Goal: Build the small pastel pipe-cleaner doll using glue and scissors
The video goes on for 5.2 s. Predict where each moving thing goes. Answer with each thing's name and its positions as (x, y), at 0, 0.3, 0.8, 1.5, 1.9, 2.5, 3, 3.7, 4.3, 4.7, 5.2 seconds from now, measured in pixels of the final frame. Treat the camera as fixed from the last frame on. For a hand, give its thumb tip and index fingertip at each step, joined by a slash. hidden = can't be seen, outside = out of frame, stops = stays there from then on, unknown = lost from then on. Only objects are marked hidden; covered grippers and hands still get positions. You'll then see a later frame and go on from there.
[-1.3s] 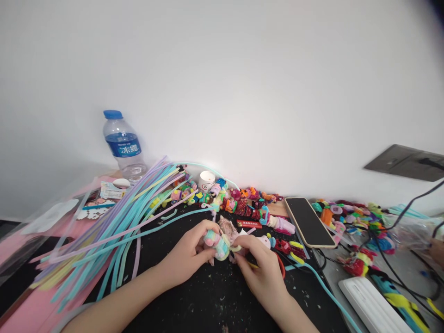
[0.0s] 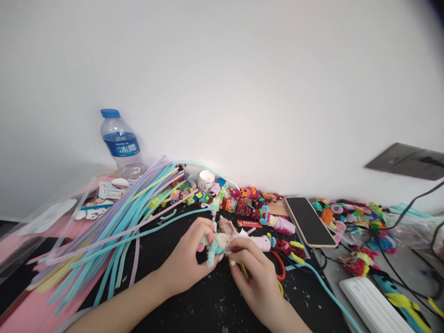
small pastel pipe-cleaner doll: (217, 245) (214, 244) (209, 234) (208, 235) (209, 236) (209, 237) (210, 237) (210, 237) (209, 233) (209, 234) (218, 254)
pink hot glue gun: (248, 240) (248, 240) (239, 243) (254, 243) (252, 243) (251, 243) (254, 242) (256, 240) (253, 239) (238, 242) (239, 237)
left hand: (216, 255)/(212, 246) (213, 251)/(206, 245) (207, 241)/(199, 239) (207, 239)/(202, 236) (207, 242)/(204, 239) (207, 242)/(205, 238) (207, 243)/(204, 239) (208, 244)/(202, 239) (206, 238)/(198, 235) (207, 240)/(200, 237) (215, 264)/(213, 253)
right hand: (235, 262)/(229, 267) (242, 263)/(238, 242) (251, 251)/(240, 230) (250, 251)/(255, 252) (247, 253)/(252, 254) (247, 252)/(253, 255) (249, 251)/(250, 250) (250, 248)/(245, 239) (252, 247)/(250, 246) (252, 255)/(241, 230) (240, 256)/(239, 265)

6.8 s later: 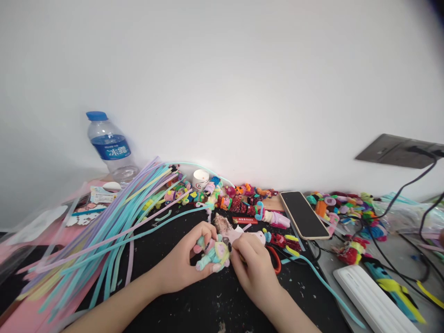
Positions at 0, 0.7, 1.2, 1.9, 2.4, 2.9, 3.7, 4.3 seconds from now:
small pastel pipe-cleaner doll: (216, 253) (216, 255) (215, 255) (214, 250) (214, 252) (214, 252) (211, 242) (211, 242)
left hand: (216, 264)/(208, 250) (212, 267)/(211, 251) (211, 264)/(204, 253) (207, 257)/(201, 251) (208, 261)/(201, 252) (209, 259)/(199, 252) (207, 248)/(192, 244) (211, 245)/(193, 241)
right hand: (234, 248)/(233, 260) (231, 250)/(231, 261) (231, 251)/(230, 262) (233, 251)/(229, 261) (231, 254)/(227, 263) (230, 254)/(226, 263) (228, 256)/(223, 264) (228, 258)/(218, 266)

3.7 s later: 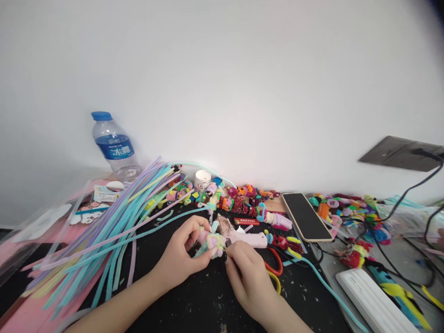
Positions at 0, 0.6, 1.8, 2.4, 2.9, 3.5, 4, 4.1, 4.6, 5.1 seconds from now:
small pastel pipe-cleaner doll: (213, 243) (213, 243) (213, 243) (207, 228) (204, 224) (197, 214) (194, 205) (193, 205) (201, 213) (207, 226)
scissors with red and yellow handles: (273, 268) (273, 268) (273, 268) (273, 268) (273, 268) (244, 260) (245, 258) (250, 262) (245, 222) (235, 234)
left hand: (209, 249)/(194, 245) (213, 246)/(196, 242) (211, 248)/(195, 244) (201, 224)/(201, 220) (207, 229)/(198, 212) (191, 211)/(194, 215) (195, 215)/(190, 218) (194, 213)/(188, 218) (201, 219)/(200, 221) (209, 231)/(209, 218)
right hand: (230, 258)/(225, 265) (230, 259)/(220, 267) (231, 257)/(220, 252) (264, 233)/(266, 234) (289, 220)/(287, 207) (268, 257)/(262, 259) (266, 275)/(263, 274) (282, 284)/(282, 284) (252, 238)/(255, 230) (246, 251)/(248, 245)

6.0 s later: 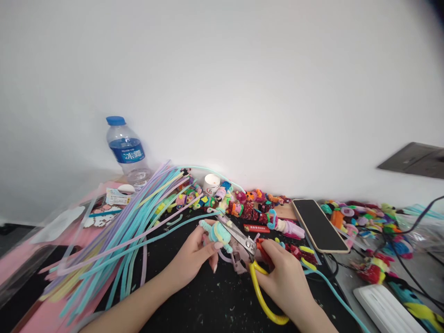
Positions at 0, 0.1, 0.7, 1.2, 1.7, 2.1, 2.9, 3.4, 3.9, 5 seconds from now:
right hand: (255, 260)/(262, 264) (256, 259)/(264, 266) (259, 261)/(261, 255) (256, 265)/(260, 263) (254, 264)/(261, 265) (259, 259)/(266, 264) (256, 265)/(261, 263) (255, 266)/(261, 266) (255, 265)/(263, 267) (257, 264)/(259, 261)

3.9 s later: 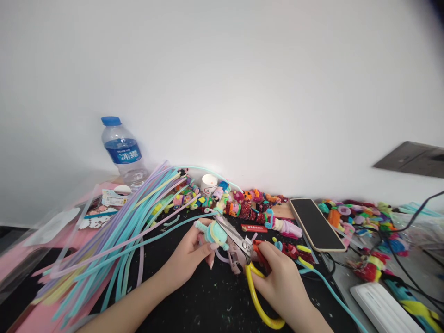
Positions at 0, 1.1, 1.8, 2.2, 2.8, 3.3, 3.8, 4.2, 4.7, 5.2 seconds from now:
small pastel pipe-cleaner doll: (215, 234) (216, 236) (216, 236) (214, 227) (212, 222) (208, 220) (208, 214) (210, 215) (205, 217) (201, 215)
scissors with red and yellow handles: (248, 249) (249, 248) (248, 248) (266, 239) stops
left hand: (218, 240)/(216, 230) (218, 243)/(217, 231) (219, 243)/(217, 231) (217, 237)/(215, 216) (208, 227)/(213, 220) (209, 228)/(201, 205) (203, 218)/(199, 196) (204, 221)/(208, 205) (205, 226)/(203, 215) (203, 221)/(202, 210)
right hand: (252, 265)/(260, 267) (254, 263)/(256, 261) (254, 263)/(254, 261) (265, 251)/(270, 251) stops

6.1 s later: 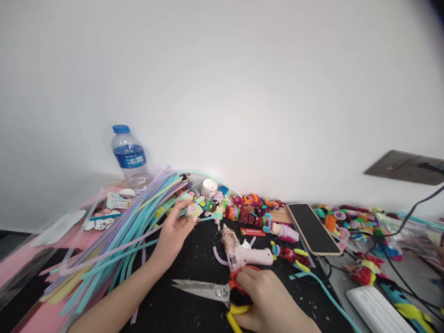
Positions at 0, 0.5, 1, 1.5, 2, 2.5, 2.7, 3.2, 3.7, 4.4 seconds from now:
small pastel pipe-cleaner doll: (192, 211) (197, 215) (207, 220) (206, 217) (202, 214) (196, 208) (197, 209) (203, 213) stops
scissors with red and yellow handles: (225, 293) (225, 296) (226, 300) (226, 299) (225, 299) (225, 290) (216, 304) (204, 292) (204, 277) (204, 276)
left hand: (197, 215)/(193, 203) (200, 219)/(198, 207) (207, 230)/(210, 215) (208, 227)/(204, 208) (202, 218)/(203, 210) (195, 212)/(197, 202) (196, 212)/(197, 202) (201, 219)/(202, 206) (205, 222)/(206, 207) (205, 220)/(203, 207)
right hand: (243, 304)/(241, 299) (246, 310)/(241, 302) (243, 315)/(245, 304) (247, 314)/(245, 306) (246, 312)/(245, 303) (244, 307)/(240, 293) (232, 328)/(231, 304) (218, 322)/(219, 294) (219, 291)/(220, 282) (229, 254)/(223, 260)

